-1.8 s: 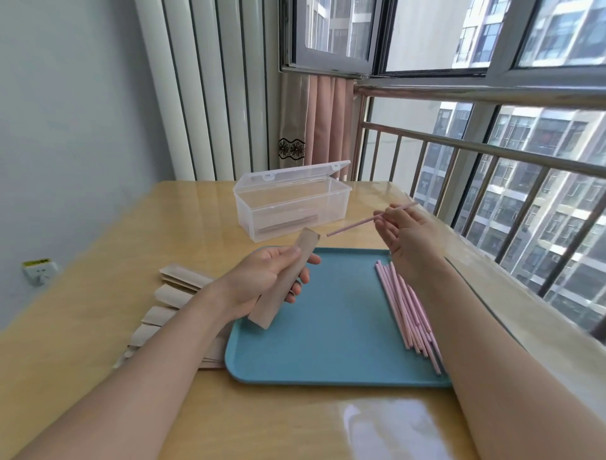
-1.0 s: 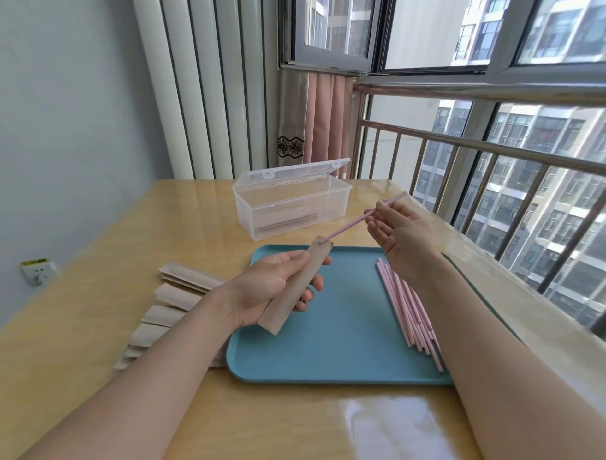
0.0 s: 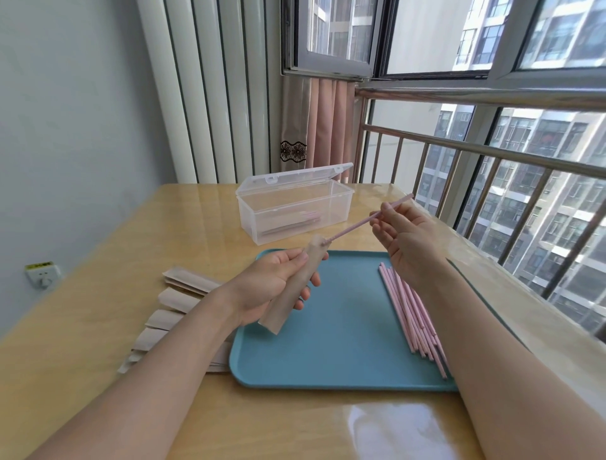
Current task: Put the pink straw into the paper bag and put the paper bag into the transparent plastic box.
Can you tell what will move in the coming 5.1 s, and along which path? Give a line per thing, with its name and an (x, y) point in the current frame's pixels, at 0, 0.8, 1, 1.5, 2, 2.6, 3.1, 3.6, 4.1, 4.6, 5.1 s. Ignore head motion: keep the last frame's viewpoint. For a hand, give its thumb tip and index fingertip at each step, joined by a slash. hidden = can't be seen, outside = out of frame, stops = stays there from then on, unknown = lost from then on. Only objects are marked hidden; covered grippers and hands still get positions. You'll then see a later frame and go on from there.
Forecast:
brown paper bag: (294, 285) (290, 287) (287, 285) (287, 293) (285, 291) (292, 300) (289, 299) (289, 302) (284, 294) (315, 186) (304, 203)
pink straw: (369, 219) (367, 221) (362, 222) (345, 238) (319, 256) (321, 258) (330, 257) (334, 262) (315, 254) hidden hidden
pink straw: hidden hidden hidden hidden hidden (390, 312) (363, 233) (360, 231) (322, 248) hidden hidden
left hand: (309, 253)/(329, 260) (307, 254)/(326, 260) (306, 252)/(324, 257) (308, 261)/(325, 273) (303, 259)/(320, 270) (309, 268)/(325, 280) (312, 267)/(328, 279) (315, 270)/(330, 283) (305, 261)/(320, 272) (220, 212)/(233, 215) (217, 270)/(186, 260)
right hand: (383, 206)/(382, 209) (378, 211)/(375, 209) (375, 212)/(373, 210) (355, 229)/(362, 210) (329, 237)/(319, 244) (374, 285)/(398, 277) (376, 212)/(373, 214) (374, 218)/(379, 210) (328, 239)/(322, 235) (360, 181)/(358, 182) (270, 219)/(270, 207)

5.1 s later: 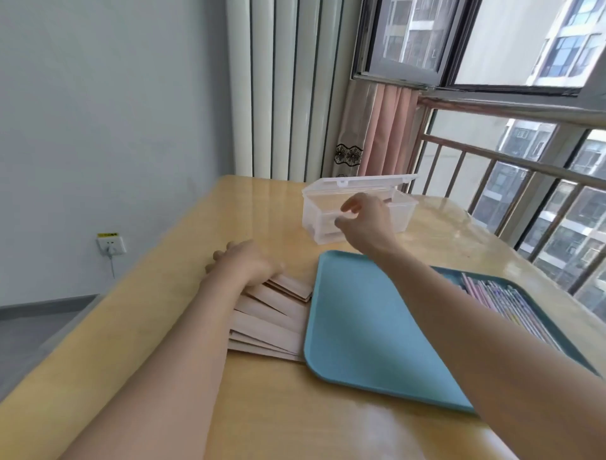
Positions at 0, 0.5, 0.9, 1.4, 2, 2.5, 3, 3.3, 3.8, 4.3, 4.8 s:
brown paper bag: (369, 209) (355, 223) stops
brown paper bag: (289, 284) (274, 282) (270, 275) (292, 232) (402, 294) (391, 301) (392, 303) (387, 305) (381, 304) stops
pink straw: hidden hidden hidden hidden (458, 338) (426, 290) (443, 243) (440, 245) (408, 261) (400, 268) (400, 266)
left hand: (284, 263)/(254, 249) (275, 291)/(259, 254) (279, 283)/(264, 253) (280, 276)/(255, 237) (401, 255)/(402, 280) (391, 263)/(398, 284) (399, 258)/(418, 278) (399, 263)/(416, 284) (395, 264)/(412, 287) (394, 270)/(407, 286) (394, 271)/(408, 285)
right hand: (339, 221)/(340, 210) (319, 283)/(307, 283) (289, 289)/(300, 280) (294, 245)/(304, 249) (437, 291)/(470, 284) (439, 244)/(435, 256) (471, 225)/(469, 231) (464, 224)/(463, 229) (424, 240)/(416, 249) (463, 289)/(494, 295) (456, 280)/(466, 293)

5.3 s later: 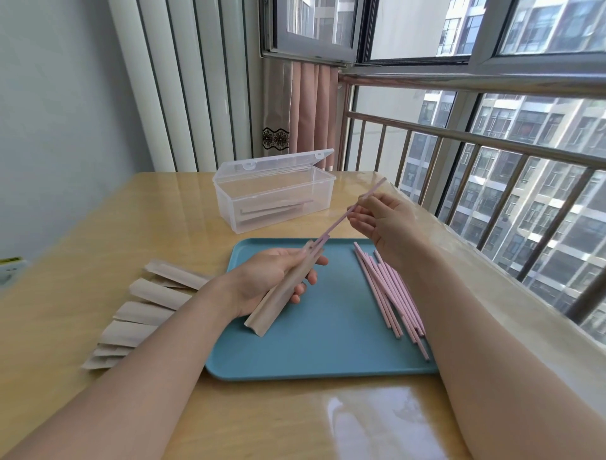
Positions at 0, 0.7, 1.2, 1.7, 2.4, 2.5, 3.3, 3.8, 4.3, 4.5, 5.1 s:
brown paper bag: (283, 289) (279, 288) (273, 293) (280, 175) hidden hidden (270, 204) stops
brown paper bag: (177, 275) (177, 275) (177, 275) (177, 275) (173, 252) (174, 225) (295, 281) (294, 281) (294, 280) (293, 283) (290, 284)
pink straw: (352, 209) (320, 230) (305, 250) hidden hidden hidden hidden hidden hidden hidden hidden
pink straw: hidden hidden hidden hidden hidden hidden (373, 286) (349, 214) (357, 208) (345, 221) (324, 235)
left hand: (309, 247)/(326, 264) (302, 248)/(321, 261) (299, 243)/(316, 258) (201, 204)/(199, 215) (166, 214)/(150, 200) (165, 188)/(159, 183) (310, 246)/(328, 264) (311, 243)/(331, 263) (311, 238)/(335, 258) (314, 243)/(335, 263) (309, 245)/(327, 264)
right hand: (360, 200)/(358, 202) (327, 225)/(322, 211) (308, 239)/(302, 237) (316, 162)/(317, 164) (181, 247)/(194, 250) (183, 225)/(194, 230) (356, 268)/(379, 265) (366, 192)/(359, 197) (366, 196)/(359, 199) (353, 211)/(347, 213) (333, 222)/(323, 230)

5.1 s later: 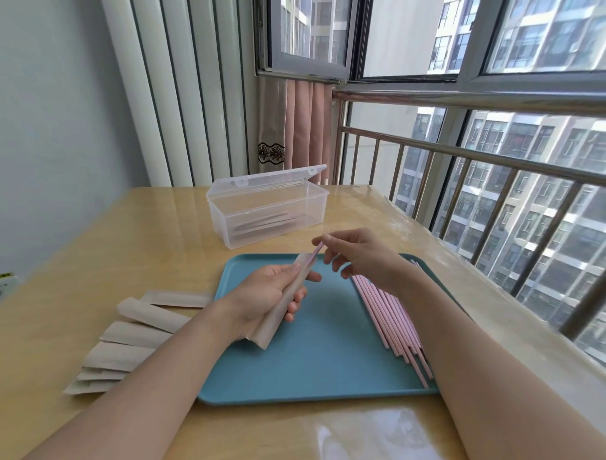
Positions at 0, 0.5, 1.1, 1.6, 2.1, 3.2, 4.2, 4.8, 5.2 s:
brown paper bag: (280, 303) (281, 301) (282, 301) (284, 305) (282, 308) (275, 302) (265, 219) stops
brown paper bag: (177, 300) (177, 300) (177, 300) (177, 300) (177, 300) (177, 300) (177, 300) (218, 223) (274, 263)
brown paper bag: (154, 315) (154, 315) (154, 315) (154, 315) (154, 315) (154, 315) (154, 315) (141, 306) (158, 321)
pink straw: (315, 251) (311, 254) (308, 249) (324, 260) (324, 263) (302, 257) hidden hidden hidden
pink straw: (369, 310) (368, 308) (364, 313) (353, 232) (350, 233) (305, 251) hidden hidden hidden
left hand: (300, 262)/(319, 281) (301, 263)/(313, 280) (299, 262)/(304, 279) (309, 270)/(312, 287) (310, 272)/(314, 285) (299, 260)/(303, 271) (166, 236)/(170, 253) (142, 189)/(173, 229) (258, 223)/(241, 254)
right hand: (324, 238)/(314, 246) (341, 277)/(364, 275) (343, 277)/(363, 276) (370, 211)/(361, 217) (375, 211)/(370, 214) (310, 239)/(305, 245) (203, 299)/(212, 286) (211, 233)/(229, 232) (273, 265)/(277, 267)

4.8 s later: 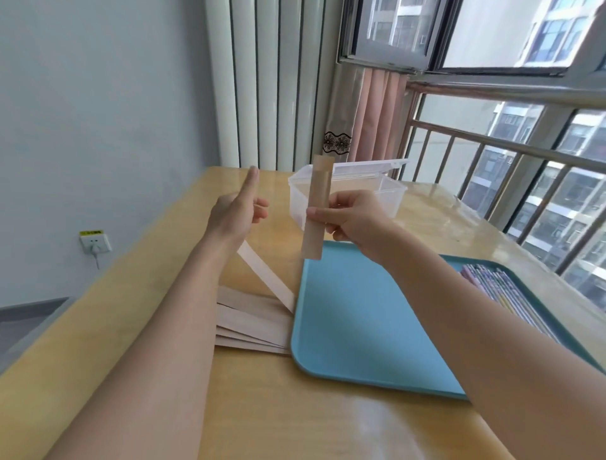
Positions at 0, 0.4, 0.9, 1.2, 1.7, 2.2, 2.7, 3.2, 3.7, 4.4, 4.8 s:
brown paper bag: (317, 207) (366, 252) (387, 280) (385, 283) (387, 285) (385, 285) (385, 283) (382, 284) (373, 287) (307, 270) (316, 280)
brown paper bag: (265, 275) (294, 290) stops
pink straw: hidden hidden (461, 317) (440, 312) (451, 233) (453, 230) (456, 230) (425, 245) (408, 251) (341, 225) (356, 243)
pink straw: hidden hidden hidden (451, 320) (448, 312) (448, 312) (448, 312) (448, 312) (448, 312) (375, 231) (400, 223)
left hand: (253, 168)/(268, 208) (356, 211)/(331, 239) (410, 252)/(410, 270) (398, 246)/(408, 271) (401, 249)/(414, 273) (404, 248)/(422, 271) (407, 249)/(422, 268) (405, 250)/(420, 271) (397, 248)/(410, 267) (326, 233)/(343, 247) (343, 246)/(350, 260)
right hand: (308, 216)/(325, 217) (363, 254)/(365, 257) (437, 284)/(470, 287) (427, 276)/(446, 286) (476, 217)/(470, 220) (476, 214)/(468, 220) (478, 214)/(468, 223) (439, 232)/(440, 224) (425, 233)/(419, 253) (405, 205)/(398, 211) (427, 208)/(422, 209)

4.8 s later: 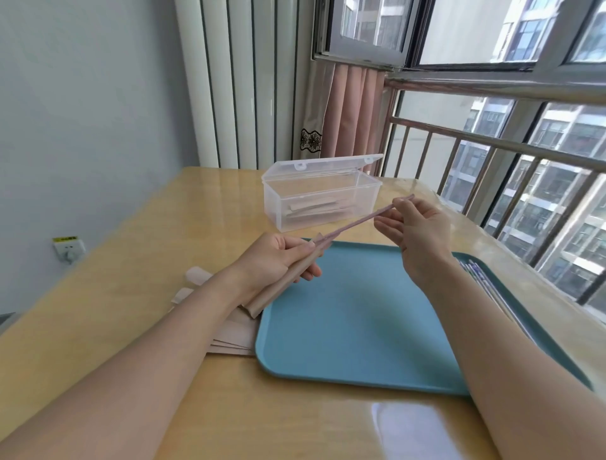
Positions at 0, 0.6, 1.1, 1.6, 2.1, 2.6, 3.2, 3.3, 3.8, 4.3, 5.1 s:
brown paper bag: (284, 278) (282, 279) (291, 282) (291, 281) (291, 275) (324, 174) (315, 206) stops
brown paper bag: (200, 277) (200, 277) (200, 277) (200, 277) (200, 277) (200, 277) (218, 287) (217, 280) (314, 248) (377, 277) (365, 287)
pink straw: (325, 239) (333, 247) (342, 248) (335, 241) hidden hidden hidden hidden hidden hidden hidden
pink straw: (367, 217) (372, 221) (368, 226) (341, 235) (330, 239) hidden hidden hidden hidden hidden hidden
pink straw: hidden hidden hidden hidden hidden hidden hidden hidden (445, 323) (445, 323) (412, 241)
left hand: (312, 243)/(321, 256) (311, 250)/(322, 262) (318, 249)/(334, 249) (315, 248)/(330, 248) (311, 238)/(322, 242) (253, 213)/(258, 223) (248, 244)/(236, 249) (249, 214)/(239, 226) (319, 226)/(335, 238) (369, 246)/(386, 267) (375, 250)/(385, 269)
right hand: (395, 202)/(391, 203) (399, 206)/(392, 199) (395, 214)/(394, 197) (344, 225)/(333, 225) (337, 233)/(328, 233) (363, 164)/(363, 165) (233, 284)/(245, 279) (236, 278)/(248, 277) (351, 233)/(368, 250) (414, 287)/(440, 284) (434, 209)/(425, 215)

